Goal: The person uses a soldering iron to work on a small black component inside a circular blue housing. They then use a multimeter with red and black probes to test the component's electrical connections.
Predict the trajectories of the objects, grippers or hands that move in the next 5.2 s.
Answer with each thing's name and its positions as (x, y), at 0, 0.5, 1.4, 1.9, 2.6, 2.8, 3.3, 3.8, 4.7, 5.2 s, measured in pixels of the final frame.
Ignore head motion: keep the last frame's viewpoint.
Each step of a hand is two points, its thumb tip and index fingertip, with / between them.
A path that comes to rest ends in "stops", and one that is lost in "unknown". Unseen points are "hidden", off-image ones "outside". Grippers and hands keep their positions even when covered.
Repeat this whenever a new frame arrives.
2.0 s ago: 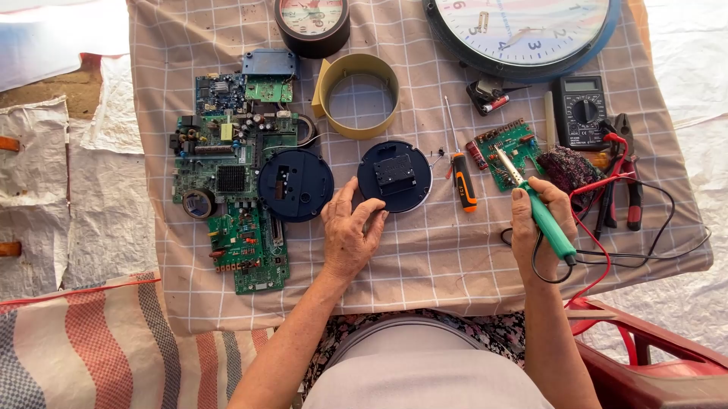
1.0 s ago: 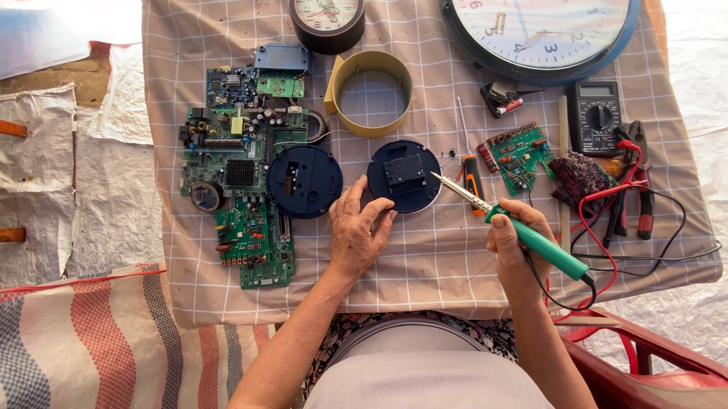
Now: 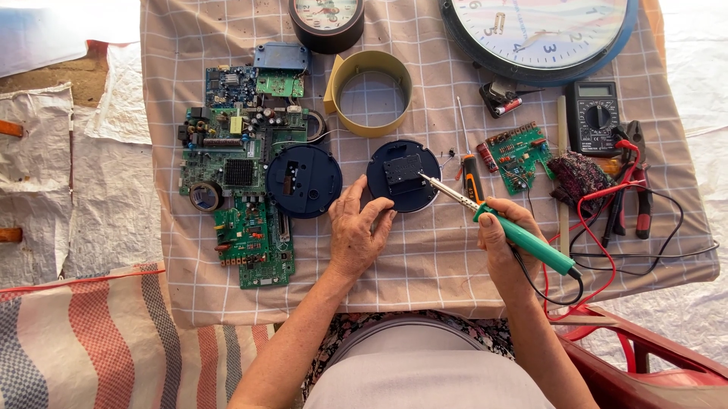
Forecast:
green soldering iron: (510, 229) (509, 230) (581, 214) (576, 211) (568, 215) (568, 215) (569, 214) (569, 215) (572, 214) (575, 214)
right hand: (484, 214)/(488, 200) (481, 211)/(487, 197) (560, 190)/(565, 183) (555, 186)/(563, 179) (547, 189)/(558, 183) (545, 190)/(558, 184) (548, 187)/(558, 183) (545, 187)/(556, 183) (553, 187)/(562, 182) (557, 191)/(563, 183)

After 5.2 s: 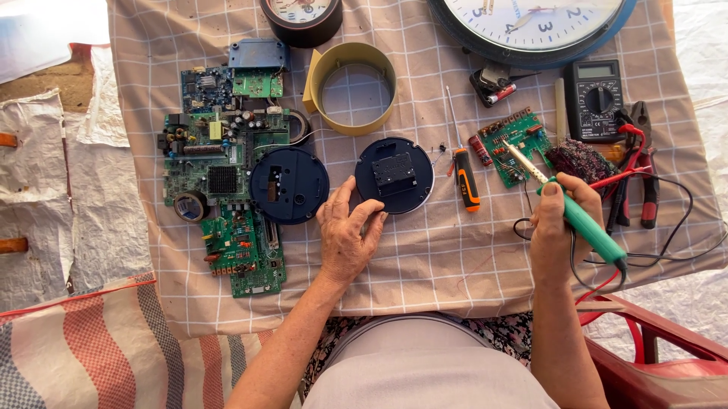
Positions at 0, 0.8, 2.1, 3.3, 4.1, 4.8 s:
green soldering iron: (572, 211) (504, 229) (509, 222) (550, 213) (547, 209) (538, 210)
right hand: (553, 187)/(560, 179) (477, 210)/(482, 197) (482, 203)/(484, 193) (527, 190)/(536, 180) (528, 179)/(540, 172) (516, 181)/(528, 174)

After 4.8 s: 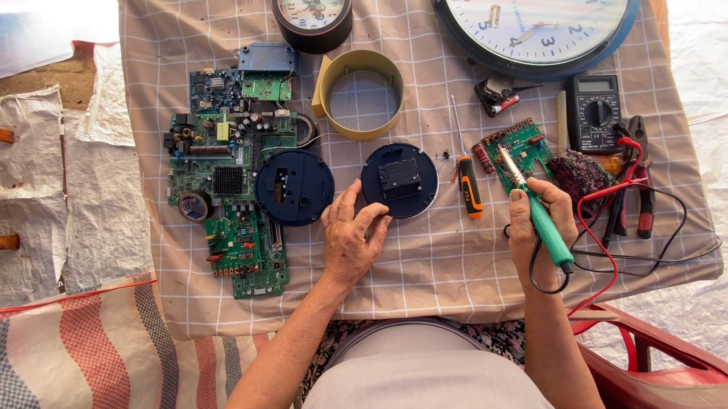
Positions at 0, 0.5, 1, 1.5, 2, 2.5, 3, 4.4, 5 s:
green soldering iron: (540, 217) (508, 231) (505, 234) (508, 234) (510, 232) (525, 212) (528, 197) (603, 301) (523, 202)
left hand: (387, 218)/(384, 211) (387, 217)/(384, 210) (386, 217)/(383, 211) (386, 217)/(383, 210) (385, 217)/(384, 211) (387, 218)/(384, 210) (387, 217)/(384, 209) (481, 270)/(483, 253) (458, 294)/(465, 277)
right hand: (519, 188)/(531, 182) (479, 214)/(489, 201) (477, 217)/(484, 205) (479, 216)/(487, 204) (482, 213)/(488, 200) (508, 197)/(502, 191) (503, 182)/(503, 176) (554, 274)/(573, 261) (518, 209)/(517, 182)

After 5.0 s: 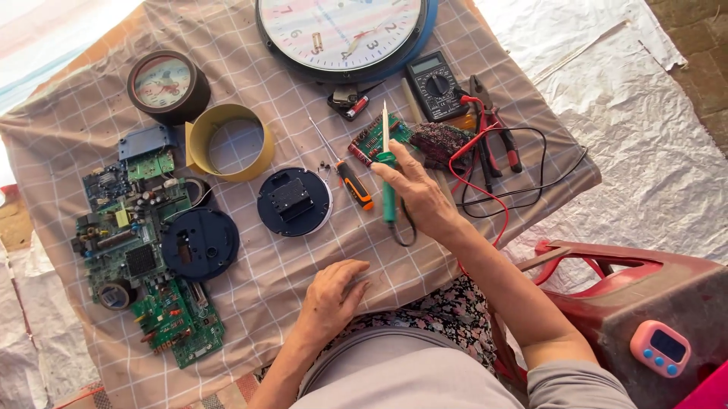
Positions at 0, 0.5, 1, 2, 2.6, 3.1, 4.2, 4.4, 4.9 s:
green soldering iron: (388, 182) (368, 186) stops
red multimeter probe: (472, 141) (472, 141) (353, 301) (258, 255) (259, 258) (260, 259) (265, 259) stops
left hand: (366, 284)/(366, 266) (363, 299)/(365, 281) (339, 305)/(332, 279) (252, 263)/(247, 257) (256, 263)/(251, 257) (255, 265)/(252, 256) stops
right hand: (394, 189)/(377, 167) (459, 185)/(465, 165) (367, 325)/(362, 318) (552, 192)/(554, 189) (514, 158)/(517, 152) (516, 132)/(513, 123) (328, 187)/(321, 170) (332, 184)/(319, 176) (343, 186)/(334, 166)

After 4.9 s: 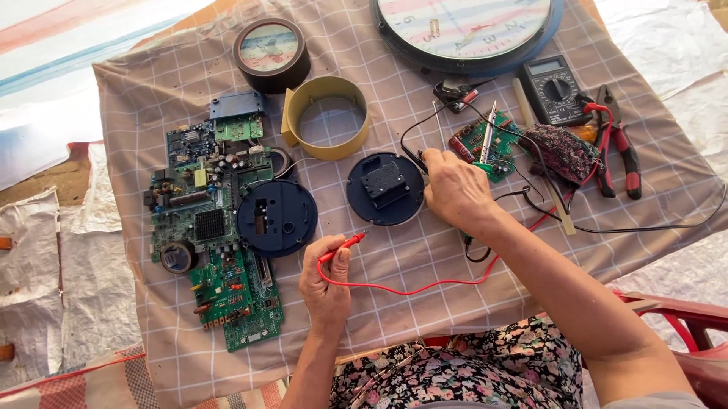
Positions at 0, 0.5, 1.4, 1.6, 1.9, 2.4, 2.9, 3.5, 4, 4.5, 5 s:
green soldering iron: (481, 168) (475, 184) (531, 161) stops
red multimeter probe: (344, 247) (345, 246) (345, 243) (349, 244) (321, 193) (326, 183) (340, 186) (339, 185) (337, 188) (337, 188) (330, 186)
black multimeter probe: hidden (450, 182) (585, 108) (504, 107) (440, 135) (431, 165) (418, 175) (560, 121) (535, 115) (509, 108) (483, 102)
left hand: (343, 250)/(341, 240) (344, 253)/(342, 243) (343, 252)/(340, 241) (341, 256)/(337, 242) (307, 203)/(307, 191) (308, 187)/(304, 171) (314, 187)/(316, 175) (315, 186)/(319, 174) (316, 189)/(321, 177) (316, 189)/(321, 177) (315, 191)/(312, 176)
right hand: (432, 182)/(426, 160) (452, 197)/(492, 198) (563, 104)/(552, 117) (492, 107)/(476, 106) (433, 129)/(423, 140) (423, 151)/(415, 159) (420, 156)/(418, 162) (545, 89)/(544, 81) (551, 84)/(565, 92) (556, 85)/(566, 96) (472, 80)/(453, 89)

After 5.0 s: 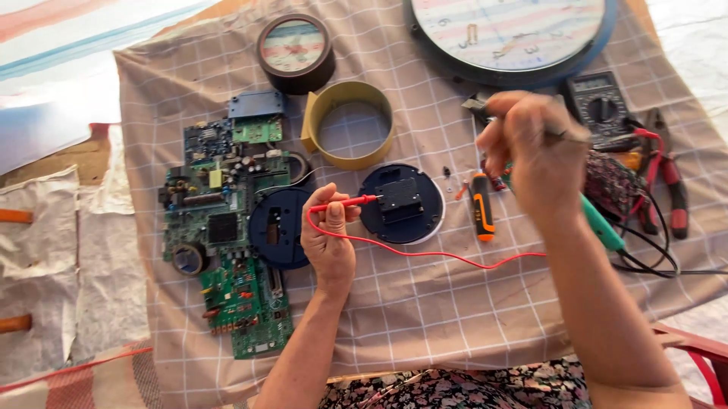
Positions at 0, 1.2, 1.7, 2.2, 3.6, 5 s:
black multimeter probe: (523, 120) (458, 178) (456, 179) (456, 180) (455, 180) (446, 186)
left hand: (334, 207)/(331, 190) (331, 207)/(322, 183) (332, 204)/(324, 180) (335, 204)/(326, 182) (341, 208)/(334, 188) (357, 214)/(350, 193)
right hand: (521, 105)/(496, 111) (451, 157)/(448, 176) (448, 158)/(448, 179) (448, 159)/(448, 178) (447, 158)/(449, 178) (432, 172)/(433, 184)

